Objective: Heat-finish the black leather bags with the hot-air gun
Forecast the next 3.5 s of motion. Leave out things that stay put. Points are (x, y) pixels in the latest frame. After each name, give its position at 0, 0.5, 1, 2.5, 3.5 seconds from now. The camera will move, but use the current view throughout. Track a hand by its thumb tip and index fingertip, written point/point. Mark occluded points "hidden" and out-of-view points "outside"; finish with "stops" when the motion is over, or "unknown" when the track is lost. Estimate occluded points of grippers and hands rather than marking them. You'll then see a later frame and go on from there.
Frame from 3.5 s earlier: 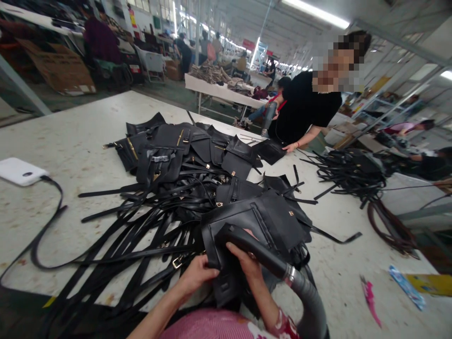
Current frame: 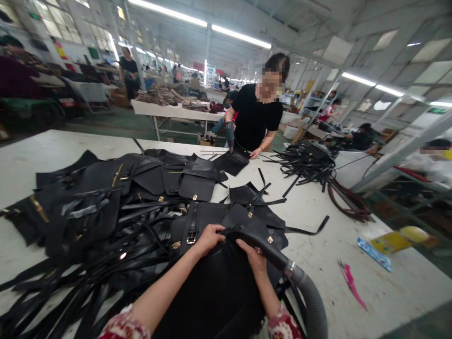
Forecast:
black hot-air gun with grey hose: (263, 248) (257, 241) hidden (249, 306) (233, 243)
black leather bag with gold zipper: (219, 282) (223, 283) (210, 289) (198, 326) (195, 323)
left hand: (223, 239)/(229, 234) (224, 242)/(229, 234) (217, 249)/(226, 241) (196, 251)/(198, 246) (201, 271)/(202, 262)

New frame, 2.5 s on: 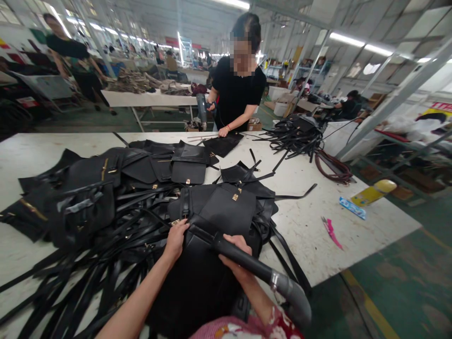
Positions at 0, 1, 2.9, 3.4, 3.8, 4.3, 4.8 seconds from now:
black hot-air gun with grey hose: (239, 256) (222, 213) hidden hidden (230, 222) (222, 223) (232, 224)
black leather bag with gold zipper: (199, 278) (195, 274) hidden (191, 261) (193, 265) stops
left hand: (190, 224)/(192, 221) (195, 237)/(196, 231) unknown
right hand: (223, 254)/(224, 238) (203, 213)/(207, 208) unknown

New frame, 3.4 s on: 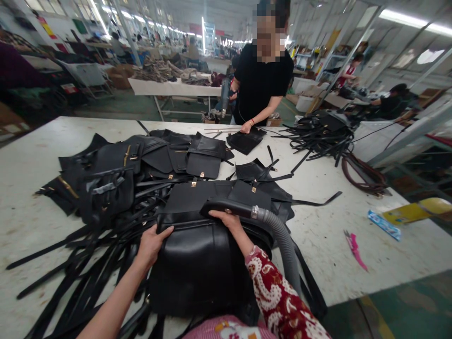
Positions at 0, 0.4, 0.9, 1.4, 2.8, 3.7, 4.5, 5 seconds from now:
black hot-air gun with grey hose: hidden (243, 224) (235, 224) (245, 226) (197, 238) (230, 247) (215, 253) (243, 244)
black leather bag with gold zipper: (200, 256) (202, 260) (199, 260) (202, 262) (203, 274) (202, 278) (201, 288) (208, 277)
left hand: (175, 227)/(170, 223) (173, 230)/(169, 228) (173, 231)/(170, 229) (175, 233)/(173, 232) (186, 250)/(182, 233) (175, 237)/(178, 237) (179, 242)/(183, 243) (179, 238)/(183, 238)

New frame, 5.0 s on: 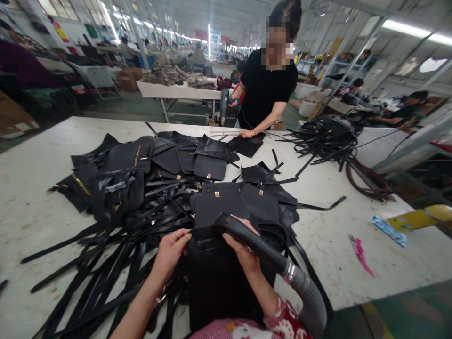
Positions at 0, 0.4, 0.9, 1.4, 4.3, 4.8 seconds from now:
black hot-air gun with grey hose: (256, 243) (299, 238) (287, 231) (289, 228) hidden (270, 268)
black leather bag with gold zipper: (220, 275) (231, 261) (236, 261) (235, 264) (176, 267) (189, 276)
left hand: (192, 236)/(195, 237) (223, 220)/(233, 210) (249, 218)/(254, 220) (247, 222)/(248, 222) (178, 291)/(184, 290) (206, 312)/(207, 308)
right hand: (227, 234)/(232, 219) (276, 225)/(280, 220) (263, 222)/(269, 216) (265, 215)/(271, 212) unknown

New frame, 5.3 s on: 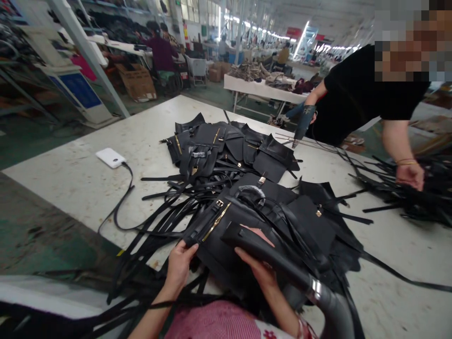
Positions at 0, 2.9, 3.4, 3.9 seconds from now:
black hot-air gun with grey hose: hidden (329, 264) (348, 270) (369, 277)
black leather bag with gold zipper: (225, 240) hidden (234, 144) (234, 144)
black leather bag with clasp flap: (307, 231) (307, 231) (307, 231) (308, 244)

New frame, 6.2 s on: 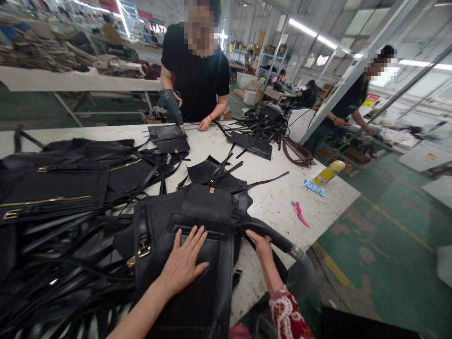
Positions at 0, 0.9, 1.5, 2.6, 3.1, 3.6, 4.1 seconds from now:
black hot-air gun with grey hose: (267, 232) (248, 231) (198, 231) hidden (211, 217) (221, 230) (221, 244)
black leather bag with clasp flap: (194, 259) (192, 275) (177, 288) (171, 284) (171, 287) (162, 260) (157, 283)
left hand: (206, 261)/(210, 235) (179, 239)/(170, 224) (175, 247)/(175, 234) (170, 235)/(170, 234) (170, 230)/(171, 233) (134, 227)/(135, 227) (148, 328)/(150, 326)
right hand: (246, 231)/(249, 229) (228, 223)/(235, 211) (174, 240)/(176, 227) unknown

